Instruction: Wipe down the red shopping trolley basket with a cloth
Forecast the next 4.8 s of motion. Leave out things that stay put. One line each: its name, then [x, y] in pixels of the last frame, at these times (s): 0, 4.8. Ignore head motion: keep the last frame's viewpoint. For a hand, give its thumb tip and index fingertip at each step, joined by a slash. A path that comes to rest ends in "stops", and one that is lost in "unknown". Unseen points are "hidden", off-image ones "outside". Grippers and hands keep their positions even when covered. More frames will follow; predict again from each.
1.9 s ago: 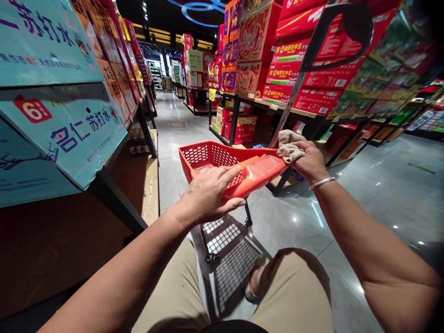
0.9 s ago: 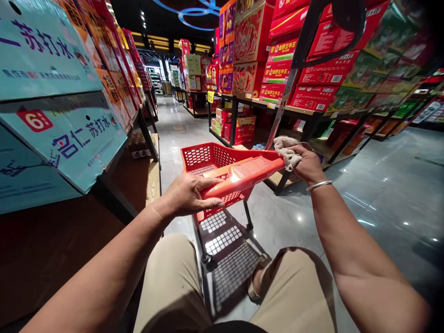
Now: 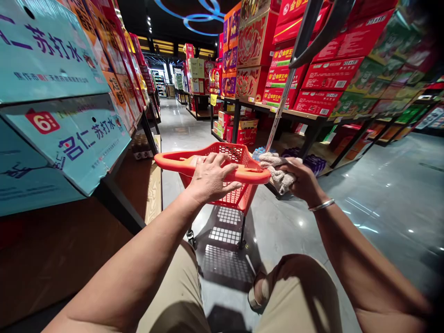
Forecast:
red shopping trolley: [225, 180] [213, 172]
left hand: [240, 185]/[236, 167] [234, 186]/[230, 182]

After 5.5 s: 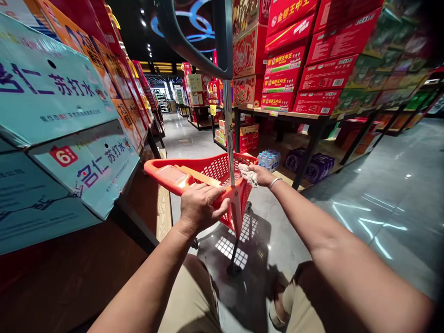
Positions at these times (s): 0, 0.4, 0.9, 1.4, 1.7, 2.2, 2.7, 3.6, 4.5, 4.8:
red shopping trolley: [219, 185] [221, 192] [235, 192] [243, 192] [244, 191] [243, 191] [242, 190] [240, 190] stops
beige cleaning cloth: hidden [252, 180] [255, 188] [230, 194] [242, 195] [252, 193] [248, 189] [256, 187] [213, 228] [217, 232]
left hand: [226, 197]/[224, 191] [217, 203]/[217, 197] [217, 199]/[219, 192] [208, 185]/[191, 163] [207, 186]/[203, 167] [216, 193]/[216, 185] [217, 194]/[219, 182] [220, 189]/[219, 193] [223, 192]/[215, 192] [224, 190]/[215, 194]

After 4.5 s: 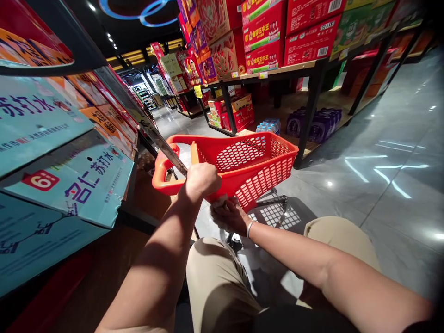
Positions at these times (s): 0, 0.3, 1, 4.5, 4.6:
beige cleaning cloth: [221, 211] [225, 214] [239, 209] [253, 192] [256, 181]
left hand: [219, 176]/[212, 178] [219, 174]/[212, 179] [221, 175]/[220, 182] [230, 175]/[231, 166] [231, 174]/[231, 168]
right hand: [220, 218]/[211, 214] [224, 219]/[218, 216] [237, 208]/[233, 205] [254, 186]/[256, 184] [255, 181]/[258, 174]

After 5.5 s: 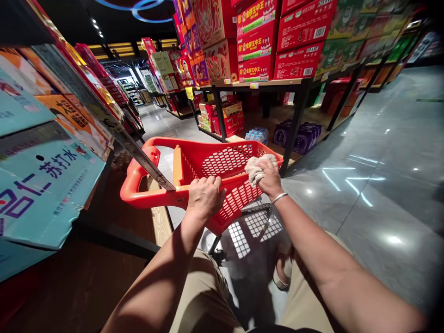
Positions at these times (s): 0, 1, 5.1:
red shopping trolley: [219, 179] [212, 180] [195, 190]
left hand: [223, 188]/[219, 181] [232, 187]/[227, 182] [195, 197]/[197, 202]

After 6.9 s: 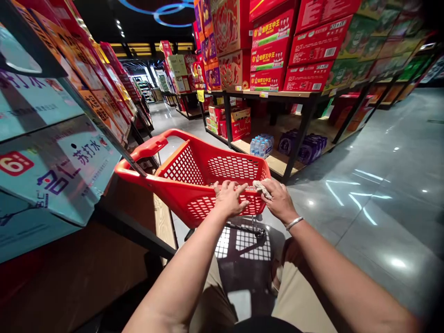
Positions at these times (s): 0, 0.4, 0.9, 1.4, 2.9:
beige cleaning cloth: [262, 190] [262, 193] [263, 179] [262, 183] [255, 210]
left hand: [247, 200]/[245, 185] [260, 211]/[256, 193] [255, 205]/[254, 194] [249, 198]/[246, 195] [247, 191]/[249, 191]
right hand: [261, 190]/[258, 182] [263, 196]/[258, 186] [263, 178]/[260, 172] [265, 185]/[260, 178] [255, 213]/[253, 205]

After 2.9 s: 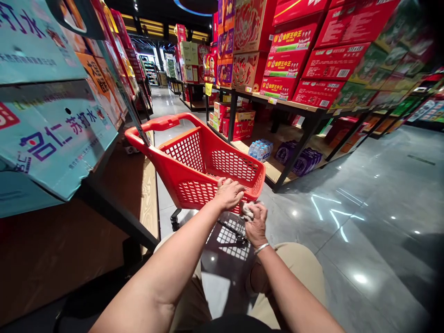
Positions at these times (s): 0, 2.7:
left hand: [243, 192]/[245, 192] [236, 202]/[228, 203]
right hand: [247, 214]/[247, 206] [236, 184]/[237, 180]

